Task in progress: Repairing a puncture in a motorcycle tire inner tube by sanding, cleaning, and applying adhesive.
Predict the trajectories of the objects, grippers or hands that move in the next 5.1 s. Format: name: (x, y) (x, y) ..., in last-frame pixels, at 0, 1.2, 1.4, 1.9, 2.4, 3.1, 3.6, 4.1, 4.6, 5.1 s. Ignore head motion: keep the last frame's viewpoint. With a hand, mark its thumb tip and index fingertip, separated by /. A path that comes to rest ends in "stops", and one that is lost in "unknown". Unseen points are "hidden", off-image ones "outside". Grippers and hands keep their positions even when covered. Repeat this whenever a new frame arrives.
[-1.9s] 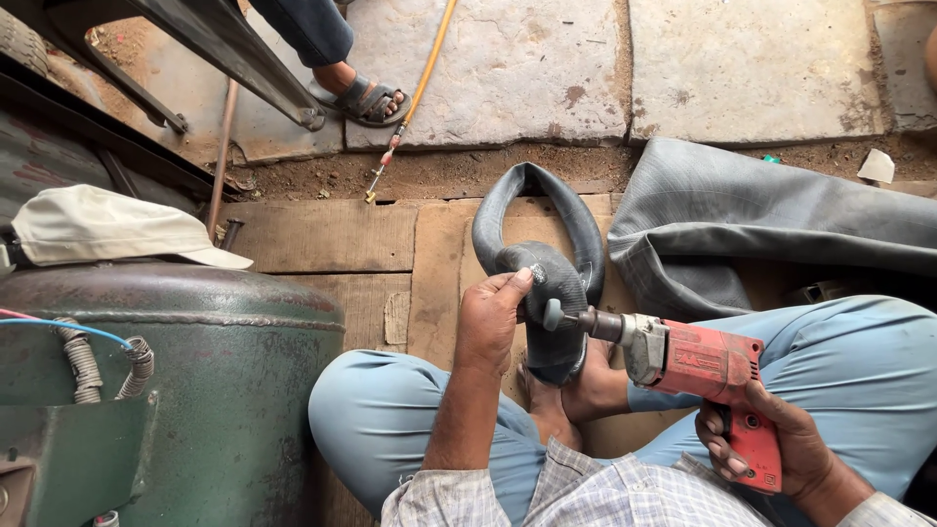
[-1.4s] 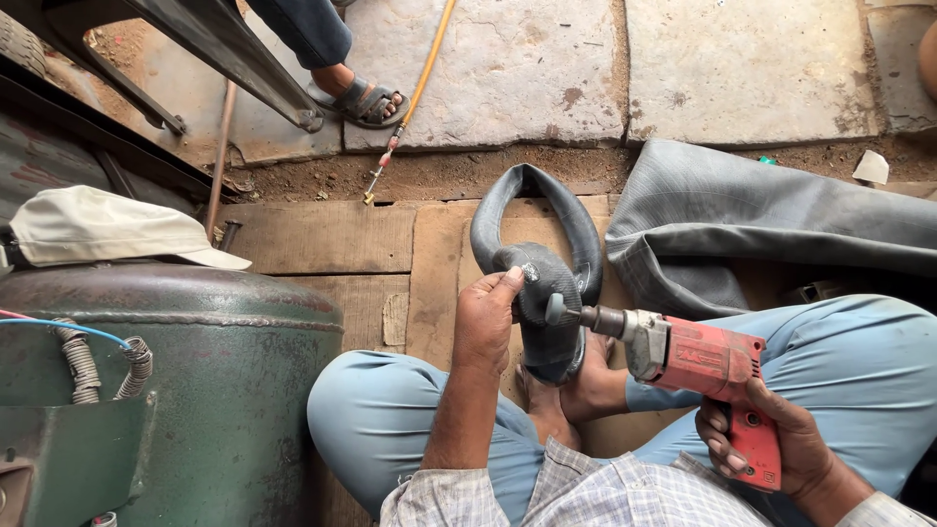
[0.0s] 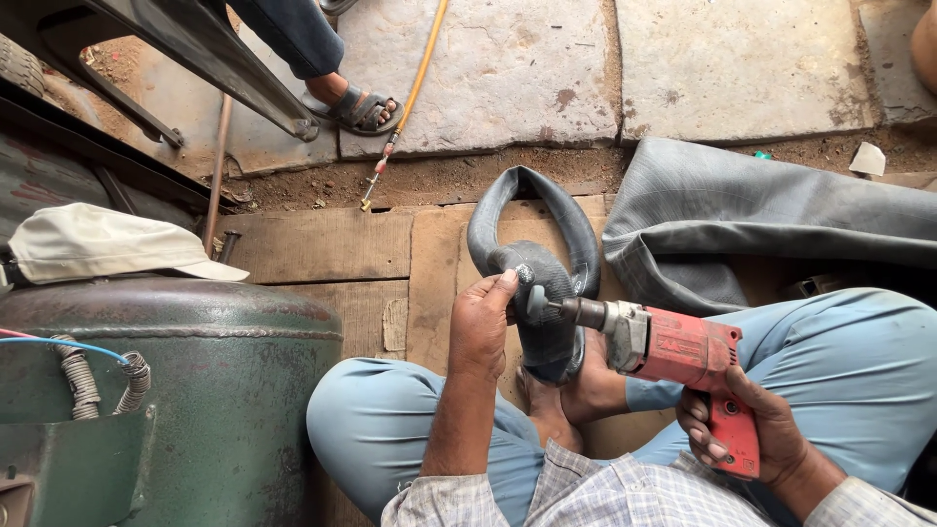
red electric drill with grinding wheel: (681, 351) (692, 355) (683, 347) (685, 347) (690, 351) (685, 353) (688, 355) (753, 345) (763, 355) (718, 369)
left hand: (511, 273)/(528, 274) (512, 273)/(527, 274) (514, 274)/(530, 276) (514, 274)/(531, 274) (516, 272)/(531, 271) (511, 271)/(525, 269) (509, 271)/(525, 268) (512, 274)/(529, 273) (519, 273)/(537, 275) (530, 276)/(545, 266)
right hand: (738, 365)/(704, 410) (749, 368)/(707, 412) (740, 363)/(694, 404) (741, 363)/(697, 406) (745, 367)/(708, 413) (741, 369)/(700, 412) (740, 373)/(702, 417) (813, 375)/(757, 411) (832, 383)/(765, 423) (786, 392)/(737, 439)

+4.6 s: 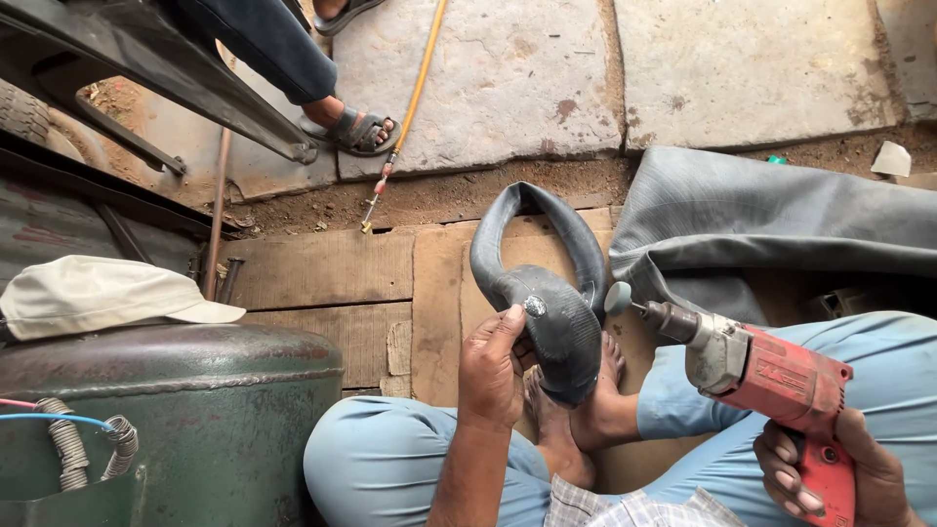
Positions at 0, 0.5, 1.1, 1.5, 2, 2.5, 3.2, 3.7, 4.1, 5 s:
red electric drill with grinding wheel: (779, 381) (732, 398) (731, 398) (731, 398) (713, 396) (716, 398) (718, 398) (721, 384) (710, 395) (723, 382)
left hand: (514, 311)/(534, 311) (525, 314)/(541, 301) (536, 317)/(553, 298) (533, 314)/(549, 295) (536, 320)/(553, 302) (537, 309)/(550, 306) (522, 308)/(539, 305) (520, 308)/(538, 303) (518, 308)/(533, 304) (505, 305)/(521, 302)
right hand: (857, 411)/(788, 455) (808, 422)/(759, 474) (796, 416)/(754, 469) (792, 417)/(753, 469) (773, 411)/(734, 462) (778, 411)/(742, 463) (781, 411)/(739, 463) (780, 403)/(738, 452) (770, 408)/(731, 459) (790, 402)/(735, 425)

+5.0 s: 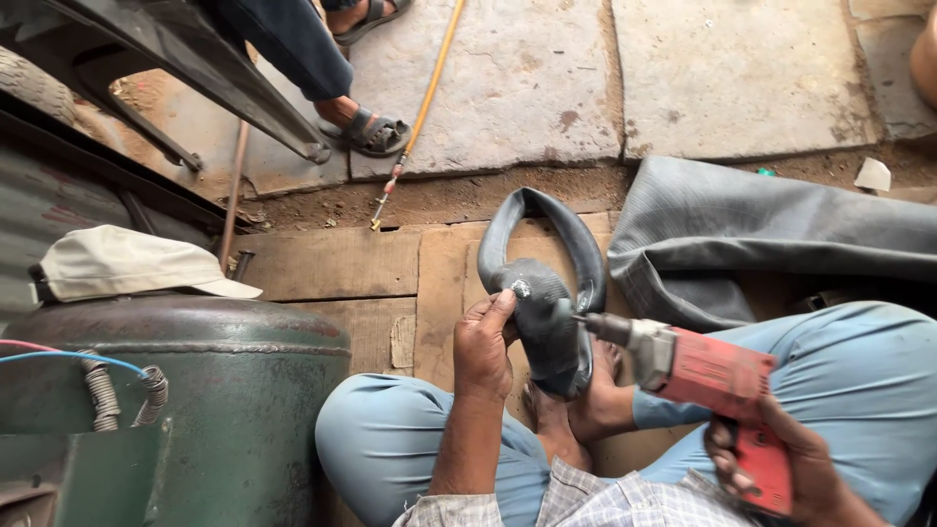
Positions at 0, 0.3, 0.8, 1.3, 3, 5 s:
black motorcycle inner tube: (542, 287) (503, 300) (531, 287) (563, 268) hidden (493, 283)
red electric drill with grinding wheel: (710, 373) (896, 336) outside outside outside hidden
large grey rubber tube: (769, 236) (769, 236) (769, 236) (769, 236) outside (792, 247)
left hand: (507, 294)/(522, 292) (461, 304)/(474, 301) (582, 373)/(575, 363) (600, 383)/(594, 363) unknown
right hand: (772, 395)/(721, 417) (936, 398)/(878, 377) outside outside outside (815, 296)/(789, 301)

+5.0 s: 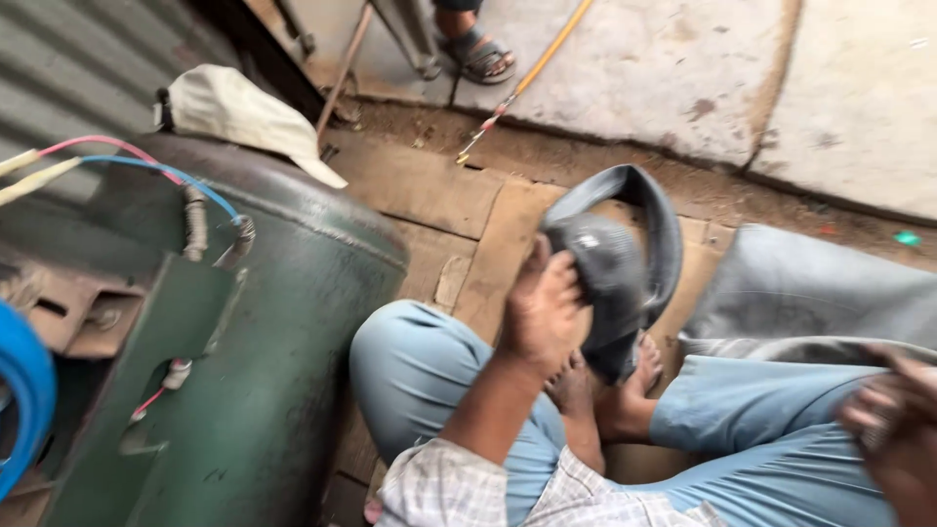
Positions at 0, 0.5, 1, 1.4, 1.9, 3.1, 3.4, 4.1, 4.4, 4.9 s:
black motorcycle inner tube: (603, 261) (577, 258) (586, 260) (593, 272) (612, 270) (631, 273) (642, 266) (645, 318) (590, 261) (591, 239)
long metal hand file: hidden (856, 247) (641, 253) (664, 245) (706, 255) (693, 258) (707, 249) (685, 236) (706, 276) (645, 351)
left hand: (528, 238)/(605, 241) (575, 286)/(566, 237) (570, 285)/(558, 234) (573, 285)/(577, 245) (617, 296)/(617, 285) (646, 317)/(639, 320) (654, 316)/(651, 326) (612, 320)/(635, 330) (545, 214)/(563, 233) (535, 202)/(563, 216)
right hand: (930, 380)/(897, 375) (825, 320)/(759, 308) (648, 291)/(647, 303) (680, 288)/(664, 308) (694, 282)/(666, 291) (743, 330)/(741, 321) (716, 292)/(692, 291) (698, 285)/(690, 297) (740, 330)/(743, 323) (708, 382)/(697, 377)

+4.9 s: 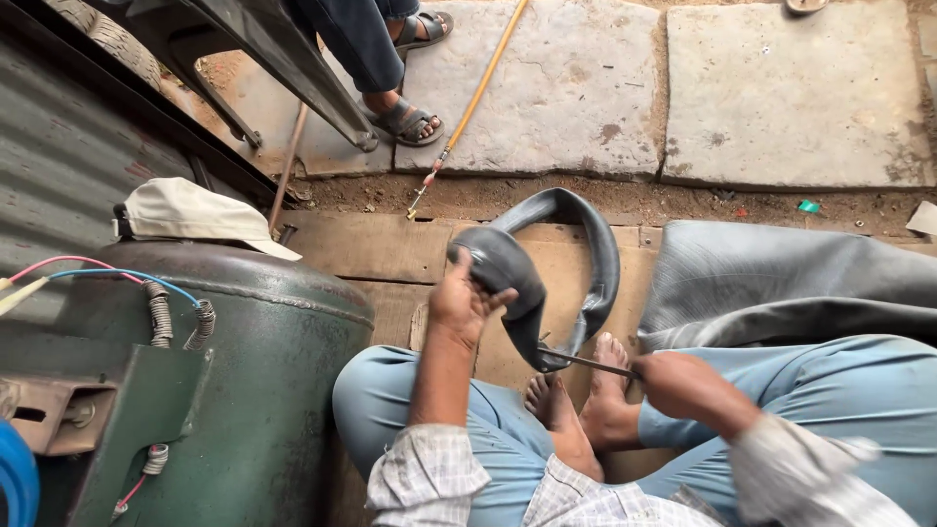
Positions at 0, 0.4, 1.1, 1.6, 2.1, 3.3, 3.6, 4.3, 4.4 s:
black motorcycle inner tube: (515, 272) (540, 279) (544, 283) (538, 295) (557, 300) stops
long metal hand file: (593, 365) (568, 348) (581, 310) (562, 326) (578, 256) (592, 240) stops
left hand: (456, 249)/(487, 256) (514, 307)/(543, 309) (552, 339)/(545, 310) (553, 349)/(545, 332) (573, 365)/(568, 337) (573, 355)/(575, 335) (572, 353)/(572, 326) stops
right hand: (653, 381)/(644, 379) (587, 358)/(584, 355) (616, 354)/(606, 376) (598, 360)/(589, 380) (581, 307)/(586, 321) (577, 296)/(577, 302) stops

